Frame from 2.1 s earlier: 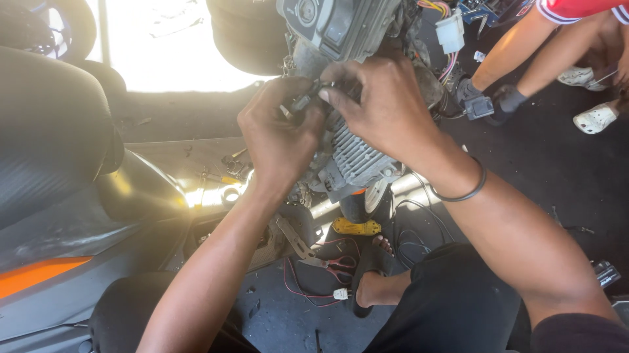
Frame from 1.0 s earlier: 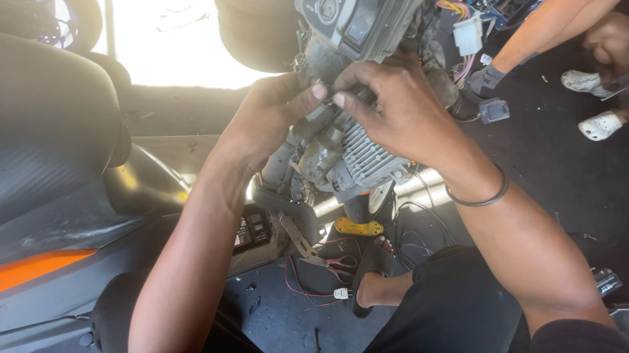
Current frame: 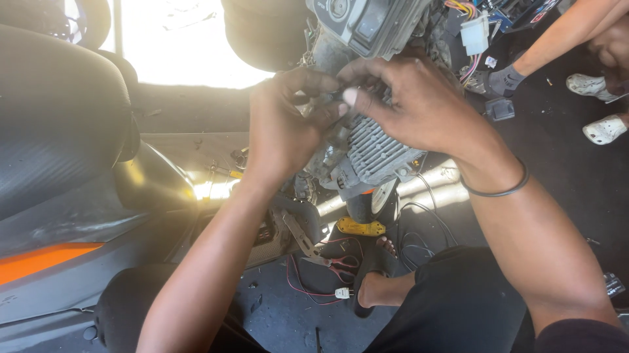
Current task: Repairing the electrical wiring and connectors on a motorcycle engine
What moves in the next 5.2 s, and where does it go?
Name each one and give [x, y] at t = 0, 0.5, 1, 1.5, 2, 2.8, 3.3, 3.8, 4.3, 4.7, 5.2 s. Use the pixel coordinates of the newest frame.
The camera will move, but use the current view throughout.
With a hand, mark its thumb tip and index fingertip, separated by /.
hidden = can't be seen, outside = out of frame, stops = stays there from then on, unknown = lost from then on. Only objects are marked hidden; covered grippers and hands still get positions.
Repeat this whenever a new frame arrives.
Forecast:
small grey wire connector: [325, 99] [325, 96] [322, 99] [317, 102] [312, 101] [313, 106] [323, 104] [328, 101] [323, 96] [306, 99] [298, 101]
left hand: [347, 101]/[338, 92] [349, 96]/[330, 80] [336, 95]/[328, 92] [337, 102]/[331, 88] [337, 100]/[337, 79] [344, 106]/[338, 91] [355, 112]/[341, 90] [353, 106]/[336, 86] [339, 89]/[344, 97] [342, 96]/[333, 83] [332, 93]/[329, 87]
right hand: [348, 97]/[341, 79] [351, 92]/[344, 77] [343, 92]/[347, 84] [346, 96]/[346, 85] [342, 97]/[348, 91] [347, 98]/[350, 97] [357, 88]/[350, 88] [351, 100]/[346, 82] [343, 93]/[347, 91] [347, 96]/[349, 94] [348, 97]/[345, 98]

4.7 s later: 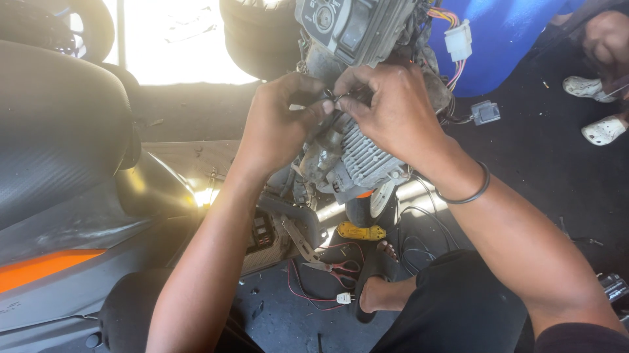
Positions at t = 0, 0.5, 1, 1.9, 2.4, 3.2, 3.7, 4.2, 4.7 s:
small grey wire connector: [298, 106] [291, 107] [299, 105] [315, 99] [315, 100] [300, 108] [298, 110] [300, 112] [301, 104]
small black electrical tape roll: hidden hidden hidden hidden hidden [324, 94] [321, 99] [320, 104] [311, 94]
left hand: [332, 102]/[323, 90] [323, 99]/[321, 93] [338, 112]/[341, 95] [339, 105]/[321, 90] [332, 100]/[326, 87] [327, 105]/[324, 89] [330, 107]/[328, 106] [330, 112]/[325, 105] [320, 103]/[316, 101]
right hand: [337, 102]/[339, 100] [339, 103]/[336, 104] [338, 97]/[334, 101] [339, 94]/[334, 85] [341, 98]/[336, 86] [341, 97]/[334, 76] [326, 102]/[343, 112] [335, 107]/[339, 105] [334, 101]/[339, 96]

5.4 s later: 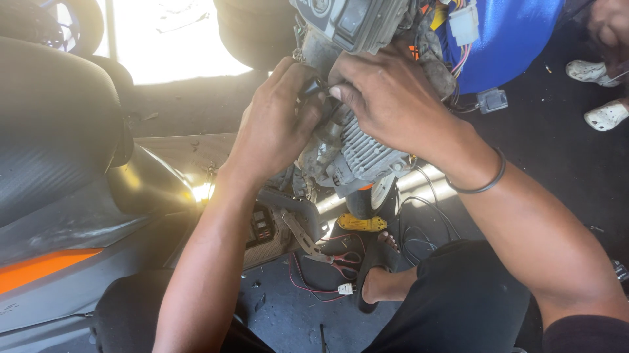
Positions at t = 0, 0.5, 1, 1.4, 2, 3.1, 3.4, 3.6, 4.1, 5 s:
left hand: [319, 98]/[318, 90] [313, 101]/[315, 93] [330, 103]/[321, 100] [328, 104]/[336, 97] [350, 102]/[353, 101] [323, 102]/[335, 99] [361, 92]/[360, 112] [352, 109]/[353, 125] [310, 85]/[308, 86] [311, 114]/[295, 96]
right hand: [336, 91]/[344, 94] [346, 87]/[344, 89] [340, 88]/[345, 92] [371, 109]/[370, 103] [361, 94]/[358, 120] [350, 79]/[359, 95] [356, 58]/[347, 89] [348, 60]/[342, 91] [349, 75]/[353, 115] [417, 140]/[401, 167]

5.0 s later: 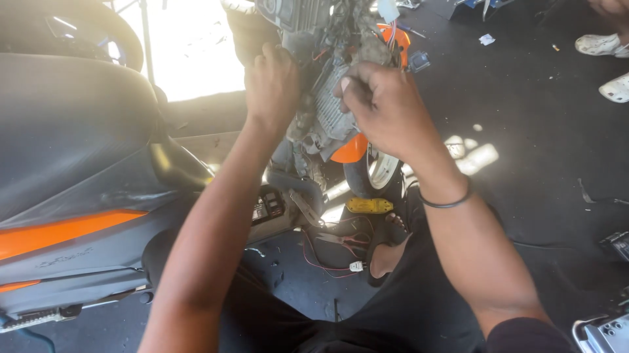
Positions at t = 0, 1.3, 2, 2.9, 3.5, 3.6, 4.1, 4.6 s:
small grey wire connector: hidden [284, 93] [287, 80] [286, 77] [290, 87] stops
left hand: [298, 94]/[282, 79] [270, 84]/[267, 91] [288, 88]/[288, 82] [284, 82]/[290, 75] [288, 88]/[295, 85] [289, 88]/[295, 84] [293, 89]/[298, 78] [294, 87]/[300, 80]
right hand: [344, 83]/[339, 105] [357, 99]/[340, 93] [309, 65]/[296, 63] [294, 62]/[305, 70] [305, 76]/[308, 77] [305, 79]/[308, 78] [308, 82]/[310, 85] [303, 72]/[294, 70]

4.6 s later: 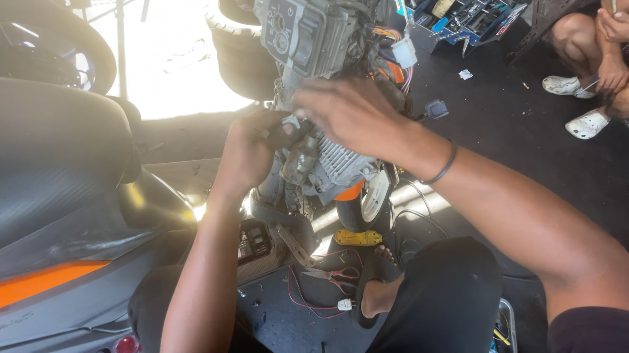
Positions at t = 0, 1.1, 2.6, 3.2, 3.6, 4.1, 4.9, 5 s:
small grey wire connector: [292, 122] [266, 126] hidden hidden hidden [309, 101] stops
small black electrical tape roll: hidden hidden hidden hidden [373, 126] [388, 138] [377, 130] [378, 129]
left hand: [295, 123]/[302, 116] [285, 125]/[283, 103] [304, 106]/[308, 105] [304, 97]/[308, 94] [308, 89]/[302, 98] [385, 147]/[383, 139] [363, 128]/[370, 129] [372, 133]/[370, 126]
right hand: [308, 110]/[296, 106] [361, 135]/[342, 106] [325, 127]/[318, 102] [326, 134]/[320, 109] [367, 139]/[353, 80] [429, 118]/[366, 87] [384, 140]/[380, 127] [387, 139]/[382, 126]

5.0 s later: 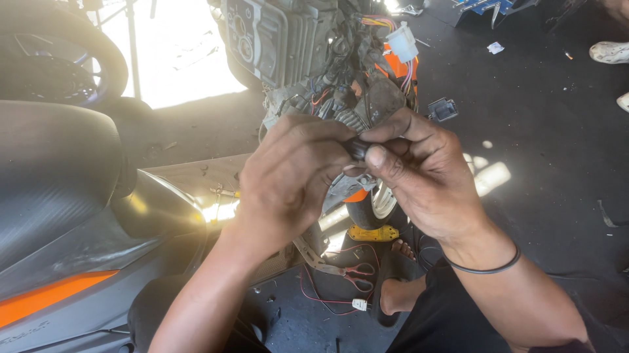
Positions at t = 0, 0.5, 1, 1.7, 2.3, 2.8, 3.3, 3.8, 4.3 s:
small black electrical tape roll: [358, 149] [358, 141] [348, 162] [359, 144] [352, 146] hidden hidden hidden hidden
left hand: [346, 157]/[344, 149] [349, 156]/[345, 147] [328, 157]/[334, 163] [347, 159]/[347, 153] [343, 158]/[343, 158] [279, 123]/[281, 126] [285, 103]/[300, 105] [283, 96]/[295, 109] [281, 122]/[299, 99]
right hand: [370, 158]/[365, 142] [367, 150]/[367, 138] [350, 164]/[355, 157] [375, 144]/[371, 138] [368, 146]/[366, 145] [312, 108]/[314, 98] [316, 107]/[324, 110] [320, 102]/[326, 107] [303, 107]/[324, 105]

